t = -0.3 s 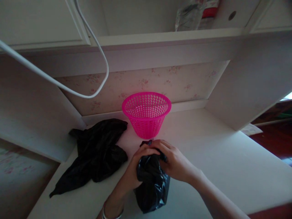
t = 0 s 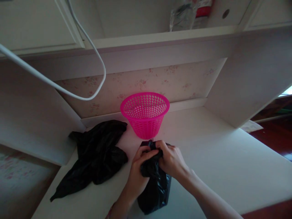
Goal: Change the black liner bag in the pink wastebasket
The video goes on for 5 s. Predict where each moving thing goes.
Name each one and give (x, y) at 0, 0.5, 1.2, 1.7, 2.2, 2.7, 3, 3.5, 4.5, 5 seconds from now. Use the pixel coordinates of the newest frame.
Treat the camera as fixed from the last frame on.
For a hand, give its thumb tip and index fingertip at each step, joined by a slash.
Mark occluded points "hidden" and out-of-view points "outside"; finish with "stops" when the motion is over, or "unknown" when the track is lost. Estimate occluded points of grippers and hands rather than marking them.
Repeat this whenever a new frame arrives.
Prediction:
filled black trash bag: (155, 183) (158, 182) (157, 177) (159, 173) (155, 170) (152, 177) (152, 185) (170, 166) (192, 136) (192, 134)
left hand: (155, 163)/(159, 152) (156, 166)/(163, 156) (158, 171)/(164, 165) (157, 180)/(168, 175) (152, 178)/(160, 173) (151, 157)/(160, 148) (151, 152)/(160, 150) (153, 163)/(152, 151) (142, 175)/(143, 176) (75, 158)/(75, 156)
right hand: (162, 156)/(155, 149) (167, 157)/(157, 145) (165, 158)/(156, 142) (158, 139)/(159, 147) (157, 139)/(160, 146) (159, 164)/(156, 153) (148, 168)/(145, 163) (179, 158)/(171, 155) (191, 123)/(191, 118) (166, 150)/(162, 147)

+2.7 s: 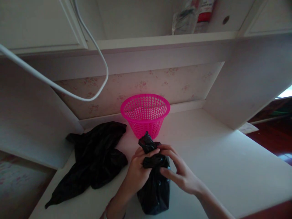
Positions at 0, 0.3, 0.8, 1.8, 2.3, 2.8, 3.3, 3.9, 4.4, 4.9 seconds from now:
filled black trash bag: (154, 181) (154, 191) (173, 170) (193, 137) (191, 135) stops
empty black liner bag: (93, 159) (93, 159) (93, 159) (93, 159) (93, 159) (102, 161) (110, 163) (113, 178) (113, 181) (117, 178)
left hand: (153, 160)/(161, 151) (152, 155)/(162, 153) (154, 166)/(153, 154) (142, 179)/(144, 179) (72, 162)/(72, 160) unknown
right hand: (161, 167)/(158, 156) (149, 171)/(146, 166) (180, 161)/(172, 158) (191, 125)/(191, 120) (167, 152)/(163, 149) (122, 144)/(122, 140) (113, 157)/(108, 153) (136, 148)/(140, 148) (147, 146)/(149, 141) (157, 141)/(153, 142)

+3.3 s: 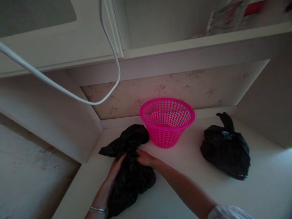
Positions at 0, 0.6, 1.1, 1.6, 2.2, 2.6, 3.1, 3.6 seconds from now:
empty black liner bag: (130, 167) (133, 184) (133, 187) (138, 185) (144, 189) (142, 178) (150, 188) (147, 188)
left hand: (127, 152)/(129, 151) (128, 172)/(125, 159) (119, 159)/(115, 156) unknown
right hand: (131, 161)/(127, 156) (155, 155)/(159, 156) (166, 155)/(168, 148) (180, 151)/(174, 151) (194, 149)/(192, 147) (189, 140)/(182, 141) (197, 130)/(191, 129) (206, 160)/(213, 151)

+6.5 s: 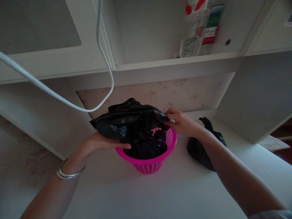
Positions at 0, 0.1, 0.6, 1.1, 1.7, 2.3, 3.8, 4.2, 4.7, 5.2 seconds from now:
empty black liner bag: (137, 128) (137, 127) (132, 134) (144, 140) (145, 142) (145, 148) (150, 147) (149, 147) (149, 142) (146, 152)
right hand: (165, 121)/(163, 123) (172, 115)/(164, 118) (160, 126)/(157, 132) (192, 138)/(190, 143) (188, 149)/(185, 155) (196, 146)/(191, 152) (162, 122)/(161, 124) (171, 123)/(170, 121) (160, 191)/(152, 168) (169, 171)/(163, 172)

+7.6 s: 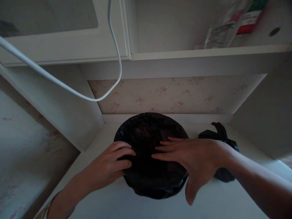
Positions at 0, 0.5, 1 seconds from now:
empty black liner bag: (150, 155) (155, 157) (158, 158)
pink plastic wastebasket: (150, 157) (155, 159) (157, 161)
left hand: (124, 163)/(131, 169) (118, 151)/(128, 151) (160, 203)/(162, 185)
right hand: (190, 206)/(150, 155) outside/(163, 189) outside/(162, 201)

